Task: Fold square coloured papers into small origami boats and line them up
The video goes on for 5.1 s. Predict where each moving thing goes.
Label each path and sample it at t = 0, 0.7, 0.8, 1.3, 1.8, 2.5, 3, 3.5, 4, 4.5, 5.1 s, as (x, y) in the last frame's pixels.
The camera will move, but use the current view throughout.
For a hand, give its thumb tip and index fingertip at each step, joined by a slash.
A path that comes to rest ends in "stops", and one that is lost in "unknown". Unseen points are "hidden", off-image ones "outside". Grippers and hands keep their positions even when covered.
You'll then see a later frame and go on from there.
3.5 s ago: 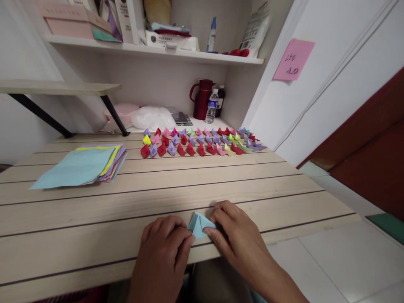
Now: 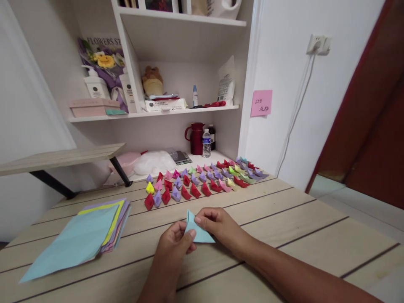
light blue folded origami paper: (196, 231) (196, 225) (196, 225) (195, 227) (193, 226) (200, 227) (209, 246) (229, 286) outside outside outside
left hand: (199, 229)/(195, 231) (194, 221)/(192, 226) (194, 222)/(191, 227) (197, 221)/(200, 229) (194, 219)/(199, 224) (193, 220)/(192, 229) (198, 234)/(195, 242) outside/(211, 275) outside/(223, 302) unknown
right hand: (196, 218)/(200, 229) (195, 215)/(201, 223) (196, 214)/(202, 224) (202, 221)/(193, 217) (198, 228)/(192, 214) (198, 225)/(195, 213) (210, 244)/(209, 239) (241, 280)/(237, 282) (242, 293)/(228, 293) outside outside

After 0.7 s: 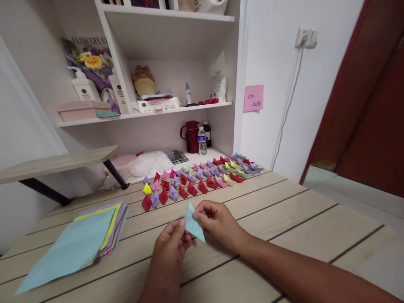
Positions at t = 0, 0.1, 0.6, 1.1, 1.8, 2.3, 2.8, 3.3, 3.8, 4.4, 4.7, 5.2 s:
light blue folded origami paper: (193, 223) (193, 223) (191, 226) (190, 224) (196, 225) (206, 243) (227, 280) (230, 300) outside outside outside outside
left hand: (190, 219)/(189, 225) (190, 220)/(188, 226) (194, 220)/(197, 227) (190, 217)/(196, 222) (190, 219)/(189, 228) (195, 232)/(192, 240) (221, 298)/(208, 271) outside/(222, 296) unknown
right hand: (191, 213)/(198, 221) (192, 212)/(198, 222) (197, 219)/(190, 215) (194, 227)/(188, 213) (194, 223)/(191, 211) (207, 241)/(207, 236) (239, 273)/(235, 275) (240, 285)/(227, 286) outside outside outside (251, 295)/outside

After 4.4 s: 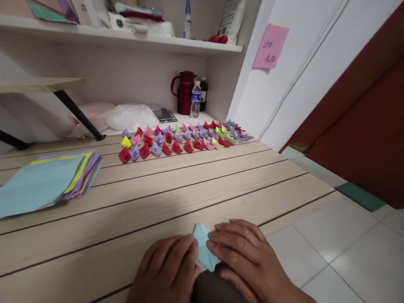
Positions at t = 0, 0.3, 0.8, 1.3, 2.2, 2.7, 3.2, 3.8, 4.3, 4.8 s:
light blue folded origami paper: (205, 247) (205, 247) (205, 244) (205, 244) (206, 248) (233, 288) (211, 277) (209, 258) (207, 248) (209, 248)
left hand: (191, 263)/(199, 245) (191, 262)/(198, 243) (190, 249)/(195, 243) (192, 242)/(191, 243) (195, 261)/(201, 236) unknown
right hand: (222, 269)/(207, 246) (219, 256)/(206, 244) (215, 232)/(212, 237) (211, 229)/(212, 228) (212, 284)/(203, 238) (228, 286)/(220, 282) (251, 263)/(236, 249) (226, 285)/(214, 255) (223, 260)/(212, 250) (224, 264)/(214, 248)

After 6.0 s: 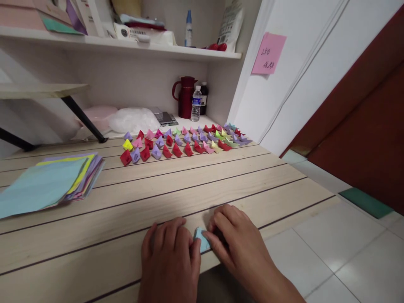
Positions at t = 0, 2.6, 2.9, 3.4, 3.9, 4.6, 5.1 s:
light blue folded origami paper: (201, 241) (210, 248) (211, 249) (211, 249) (211, 247) (212, 246) (211, 263)
right hand: (206, 232)/(213, 235) (222, 260)/(214, 247) (220, 253)/(222, 248) (226, 244)/(226, 250) (226, 247)/(216, 235) (231, 257)/(221, 232) (229, 266)/(213, 263)

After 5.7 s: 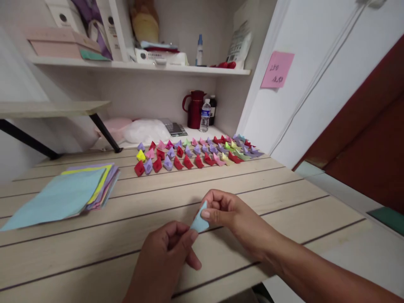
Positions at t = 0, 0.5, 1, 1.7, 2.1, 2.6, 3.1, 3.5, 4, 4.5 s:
light blue folded origami paper: (200, 220) (185, 176) (185, 180) (189, 184) (190, 186) (190, 187) (191, 187) (191, 187) (191, 187) (188, 186)
left hand: (198, 227)/(197, 241) (186, 182)/(186, 193) (184, 185)/(185, 189) (188, 188)/(189, 187) (190, 190)/(190, 189) (189, 189)/(188, 186) (190, 190)/(189, 187) (188, 186)/(188, 186) (190, 189)/(188, 185) (188, 187)/(188, 184)
right hand: (199, 212)/(205, 212) (183, 174)/(186, 178) (186, 179)/(187, 179) (189, 177)/(190, 180) stops

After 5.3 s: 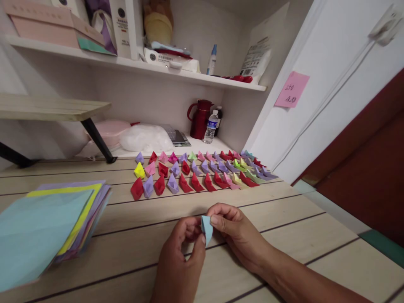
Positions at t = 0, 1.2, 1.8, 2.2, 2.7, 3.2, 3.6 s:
light blue folded origami paper: (206, 229) (201, 230) (201, 228) (194, 222) (204, 230) (200, 227) (201, 232)
left hand: (206, 234)/(205, 225) (202, 233)/(201, 228) (205, 226)/(203, 231) (194, 221)/(191, 224) (207, 232)/(207, 245) (198, 231)/(194, 240) (197, 235)/(200, 237)
right hand: (210, 219)/(210, 221) (212, 233)/(208, 232) (207, 225)/(203, 224) (209, 230)/(202, 229) (203, 244)/(204, 252) (206, 226)/(204, 203) (204, 232)/(203, 233)

